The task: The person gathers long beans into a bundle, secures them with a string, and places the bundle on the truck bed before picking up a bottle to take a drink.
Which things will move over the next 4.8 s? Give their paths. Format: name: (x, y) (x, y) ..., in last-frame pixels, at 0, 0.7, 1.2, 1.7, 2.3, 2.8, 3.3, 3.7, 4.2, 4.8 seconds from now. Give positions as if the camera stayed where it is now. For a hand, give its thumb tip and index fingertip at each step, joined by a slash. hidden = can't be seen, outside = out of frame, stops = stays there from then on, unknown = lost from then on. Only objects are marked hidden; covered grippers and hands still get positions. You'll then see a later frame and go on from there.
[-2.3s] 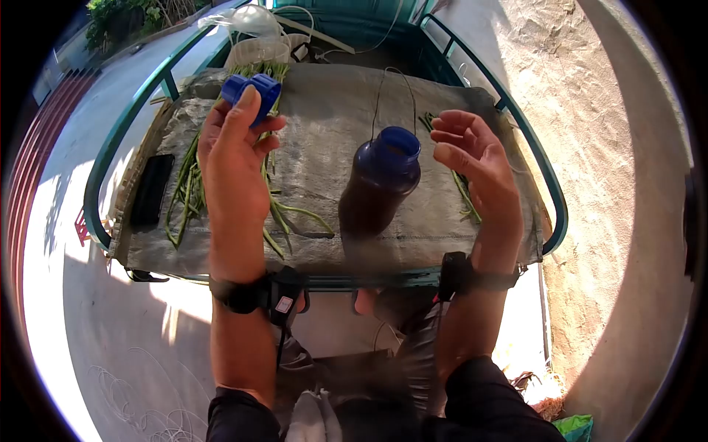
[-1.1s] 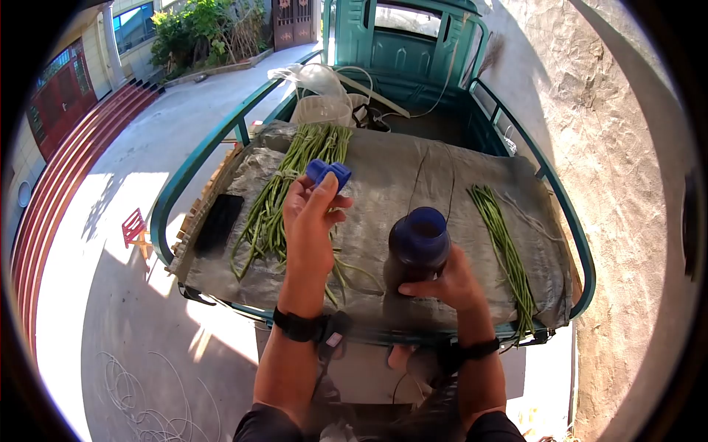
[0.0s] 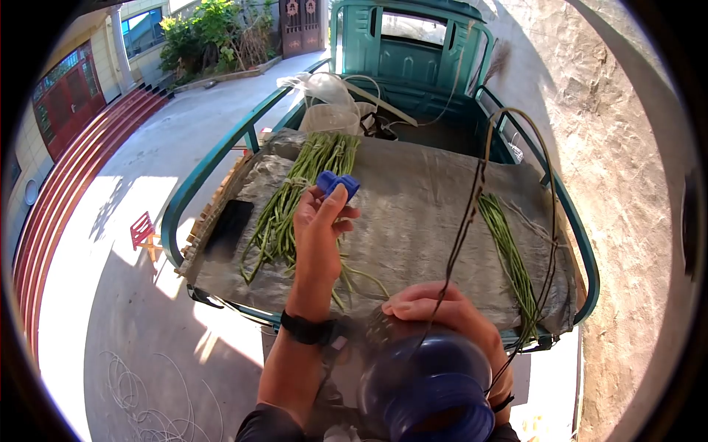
dark blue plastic bottle with wire handle: (423, 376) (454, 365) (481, 356) (511, 351) (523, 345) (494, 332) (485, 332) (469, 334) (461, 328) (463, 342)
right hand: (397, 376)/(401, 310) (427, 361)/(439, 313) (453, 345)/(473, 306) (485, 329)/(506, 305) (485, 346)/(516, 295) (457, 321)/(478, 266) (460, 327)/(481, 259) (440, 318)/(455, 258) (431, 321)/(444, 262) (434, 331)/(447, 269)

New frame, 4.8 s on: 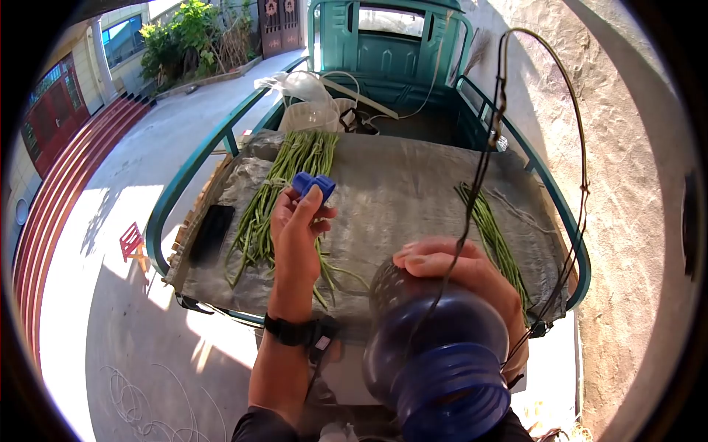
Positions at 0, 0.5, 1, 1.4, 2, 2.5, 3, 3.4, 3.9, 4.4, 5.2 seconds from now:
dark blue plastic bottle with wire handle: (436, 340) (448, 348) (464, 349) (476, 345) (493, 342) (505, 335) (508, 331) (507, 332) (473, 340) (453, 333) (445, 335)
right hand: (407, 329)/(414, 265) (421, 333)/(430, 279) (434, 355)/(454, 292) (447, 336)/(468, 290) (462, 330)/(485, 291) (477, 324)/(495, 289) (483, 319)/(507, 287) (484, 321)/(509, 284) (448, 339)/(467, 274) (432, 309)/(445, 258) (423, 305)/(430, 256)

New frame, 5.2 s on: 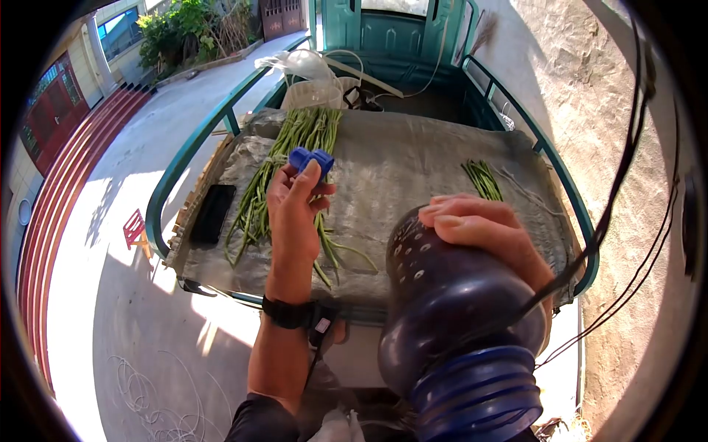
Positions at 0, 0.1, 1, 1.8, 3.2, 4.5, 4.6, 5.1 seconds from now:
dark blue plastic bottle with wire handle: (458, 316) (459, 317) (466, 324) (485, 331) (498, 333) (534, 322) stops
left hand: (310, 163)/(309, 163) (311, 163)/(309, 164) (309, 163)/(308, 162) (311, 163)/(311, 164) (314, 165)/(312, 165) (321, 167)/(312, 164) stops
right hand: (434, 281)/(443, 224) (436, 286)/(445, 228) (433, 303)/(451, 236) (445, 313)/(477, 248) (470, 316)/(496, 259) (508, 302)/(541, 265) (510, 303)/(541, 267) (507, 305)/(535, 262)

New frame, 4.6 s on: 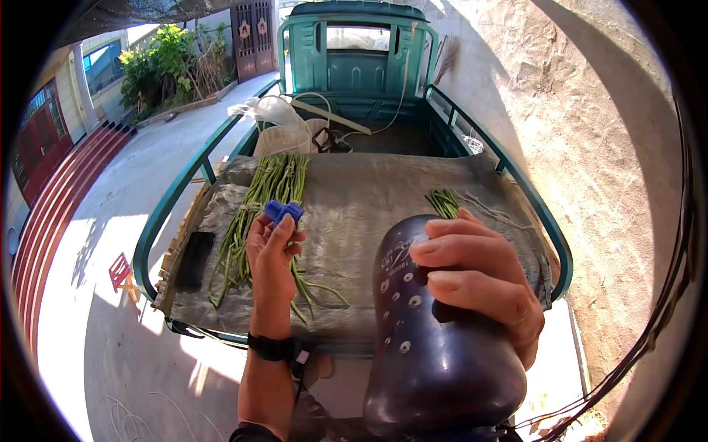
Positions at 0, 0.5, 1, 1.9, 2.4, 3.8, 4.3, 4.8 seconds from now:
dark blue plastic bottle with wire handle: (440, 331) (439, 331) (417, 343) (389, 333) (386, 338) (390, 347) (389, 350) (389, 353)
blue bottle cap: (283, 213) (285, 213) (282, 213) (276, 213) (276, 213) (272, 212) stops
right hand: (419, 317)/(430, 287) (420, 320)/(430, 283) (392, 349)/(405, 278) (372, 325)/(376, 258) (372, 325)/(369, 271) (366, 331)/(367, 275) (368, 339)/(368, 285) (368, 340)/(370, 287)

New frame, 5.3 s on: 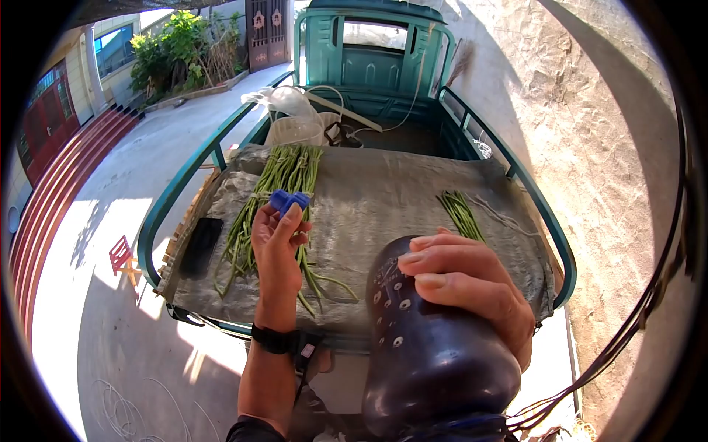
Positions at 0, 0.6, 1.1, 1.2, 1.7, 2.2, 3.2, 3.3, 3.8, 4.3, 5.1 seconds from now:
dark blue plastic bottle with wire handle: (433, 345) (439, 344) (448, 341) (450, 340) (467, 335) (479, 331) (463, 337) (457, 341) (427, 321) (414, 296) (413, 289)

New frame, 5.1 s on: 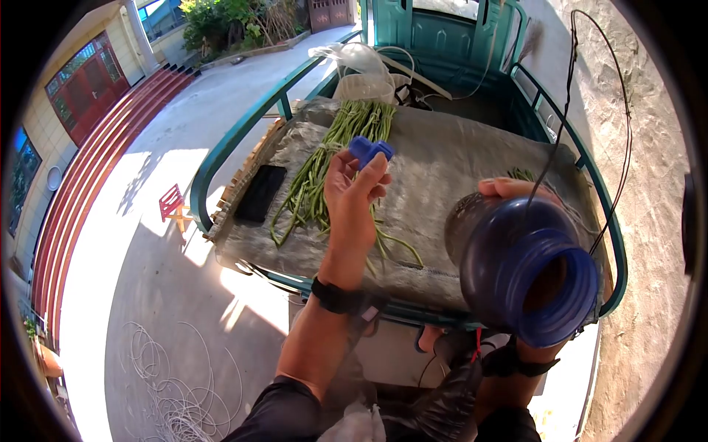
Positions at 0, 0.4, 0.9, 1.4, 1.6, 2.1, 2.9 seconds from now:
dark blue plastic bottle with wire handle: (515, 259) (515, 261) (509, 265) (511, 276) (514, 294) (541, 322) (560, 324)
right hand: (603, 239)/(501, 188) (562, 242)/(508, 192) (483, 267)/(507, 190) (481, 272)/(508, 195) (491, 268)/(511, 201) (506, 302)/(541, 232) (534, 300)/(567, 248)

